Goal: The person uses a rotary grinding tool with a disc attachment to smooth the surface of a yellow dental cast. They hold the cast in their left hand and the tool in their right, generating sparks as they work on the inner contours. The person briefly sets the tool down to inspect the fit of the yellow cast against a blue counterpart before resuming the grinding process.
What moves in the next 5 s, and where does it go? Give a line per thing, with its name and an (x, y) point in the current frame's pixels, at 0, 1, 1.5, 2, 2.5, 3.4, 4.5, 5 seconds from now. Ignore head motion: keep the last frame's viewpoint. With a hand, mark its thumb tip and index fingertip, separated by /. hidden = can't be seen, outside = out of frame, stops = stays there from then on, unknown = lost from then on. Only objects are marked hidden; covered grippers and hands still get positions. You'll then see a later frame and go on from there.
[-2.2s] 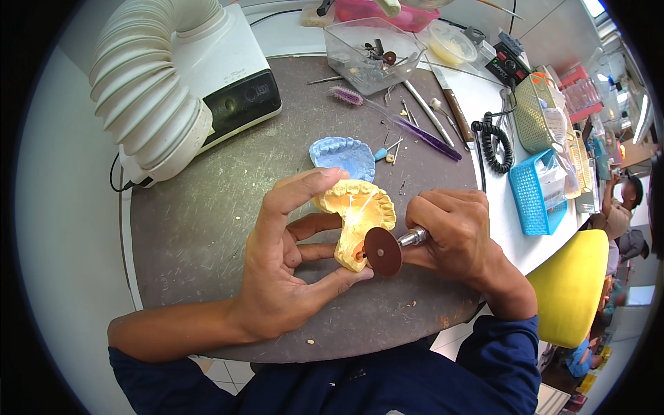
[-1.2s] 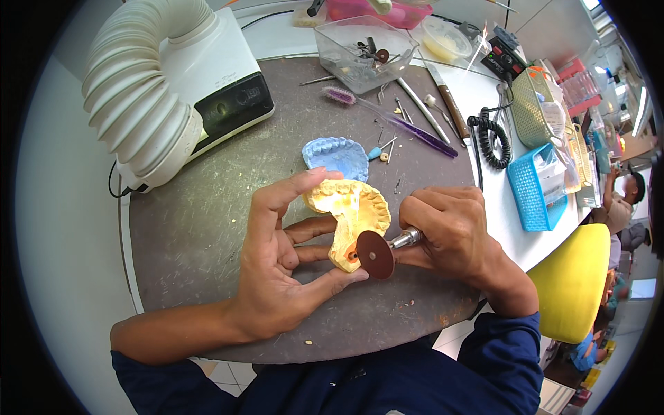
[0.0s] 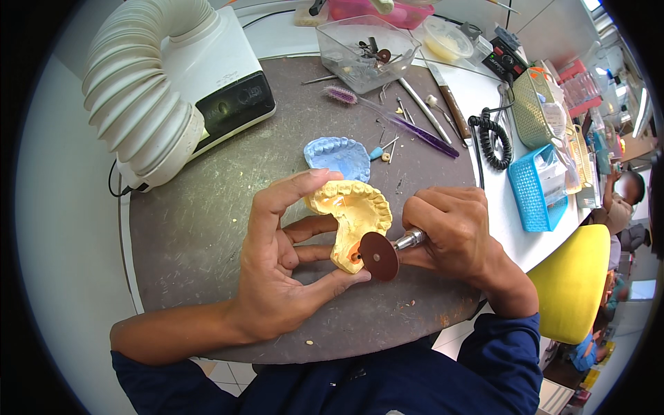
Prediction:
yellow dental cast: (356, 218) (353, 217) (359, 217) (362, 218) (373, 219) hidden (373, 220) (371, 220)
left hand: (364, 277)/(325, 171) (364, 276)/(324, 174) (366, 278)/(326, 166) (364, 276)/(330, 167) (359, 279)/(346, 160) unknown

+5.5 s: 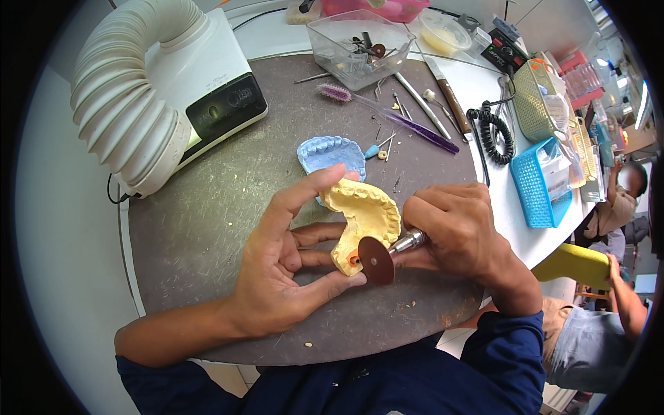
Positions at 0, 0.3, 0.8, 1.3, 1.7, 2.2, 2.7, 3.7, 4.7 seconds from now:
yellow dental cast: (366, 220) (351, 217) (350, 219) (354, 219) (354, 219) (353, 219) (353, 218) hidden (353, 218)
left hand: (360, 281)/(335, 164) (361, 279)/(318, 174) (361, 278)/(315, 177) (362, 279)/(323, 173) unknown

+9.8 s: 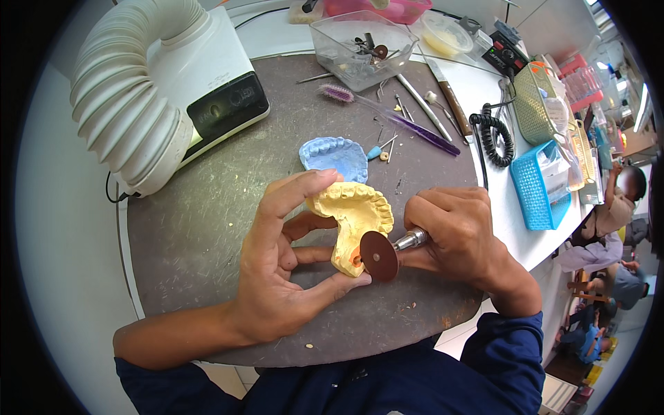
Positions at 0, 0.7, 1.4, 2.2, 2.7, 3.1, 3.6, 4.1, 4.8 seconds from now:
rotary grinding tool with brown disc: (411, 240) (424, 231) (414, 242) stops

